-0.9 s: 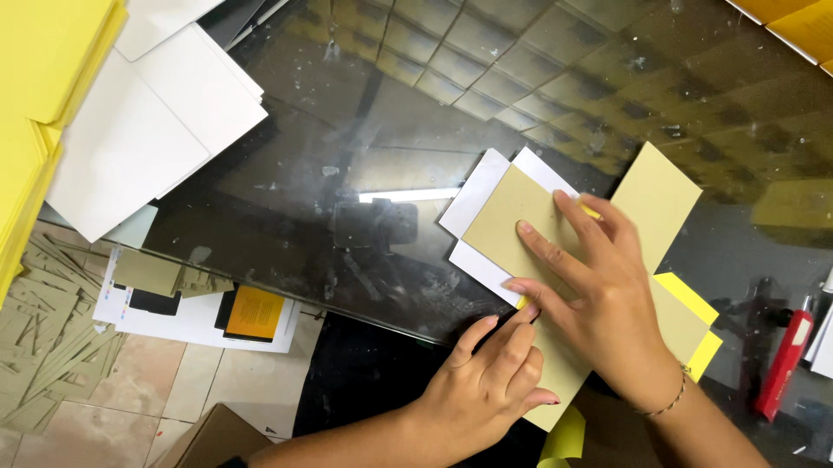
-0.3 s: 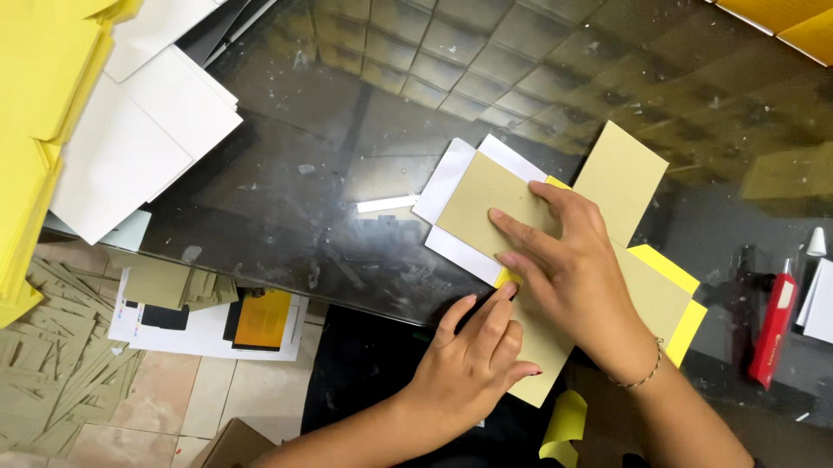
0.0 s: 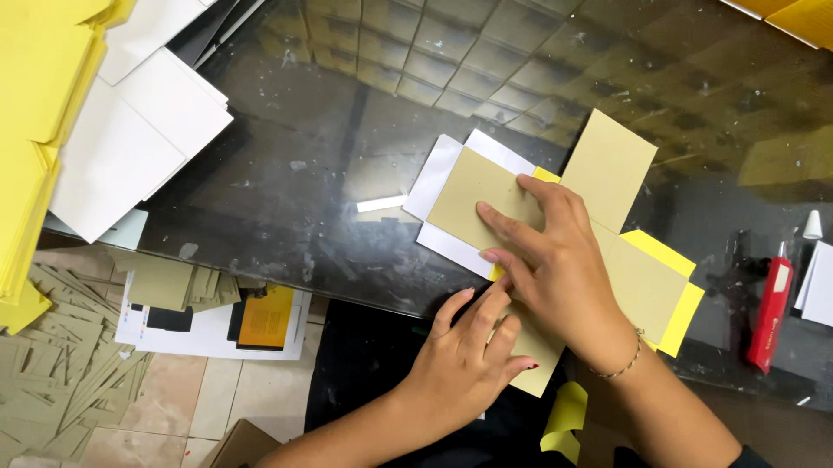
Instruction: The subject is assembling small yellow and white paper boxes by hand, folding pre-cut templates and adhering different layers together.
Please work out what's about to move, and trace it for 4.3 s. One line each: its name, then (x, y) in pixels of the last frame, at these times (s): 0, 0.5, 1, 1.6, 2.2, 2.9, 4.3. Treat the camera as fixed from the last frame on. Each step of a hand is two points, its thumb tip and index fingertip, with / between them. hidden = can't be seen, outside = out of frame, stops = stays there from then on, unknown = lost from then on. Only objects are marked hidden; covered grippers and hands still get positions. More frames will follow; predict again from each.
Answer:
tan cross-shaped cardboard template: (557, 241) (565, 247) (573, 249) (573, 249) (574, 242) (571, 243) (571, 251)
large yellow backing sheet: (657, 254) (657, 254) (657, 254) (657, 254) (633, 308) (620, 311) (711, 283)
left hand: (538, 356)/(509, 326) (531, 356)/(517, 320) (499, 229)/(528, 193) (493, 237)/(517, 197) (486, 232)/(512, 197) (485, 236)/(508, 198) (478, 234)/(514, 201)
right hand: (488, 249)/(481, 209) (503, 264)/(493, 221) (599, 287)/(589, 264) (709, 333)/(716, 310) (722, 285)/(701, 263) (623, 236)/(610, 228) (783, 313)/(776, 322)

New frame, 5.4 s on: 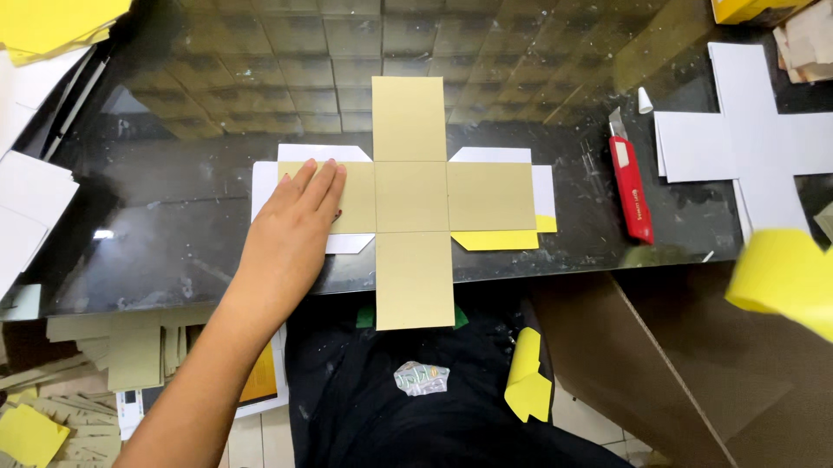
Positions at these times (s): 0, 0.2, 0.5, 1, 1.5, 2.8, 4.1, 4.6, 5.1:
left hand: (338, 210)/(341, 172) (334, 203)/(340, 175) (351, 207)/(366, 202) (504, 223)/(501, 190) (509, 220)/(506, 191) (504, 220)/(520, 197) (515, 223)/(537, 209) stops

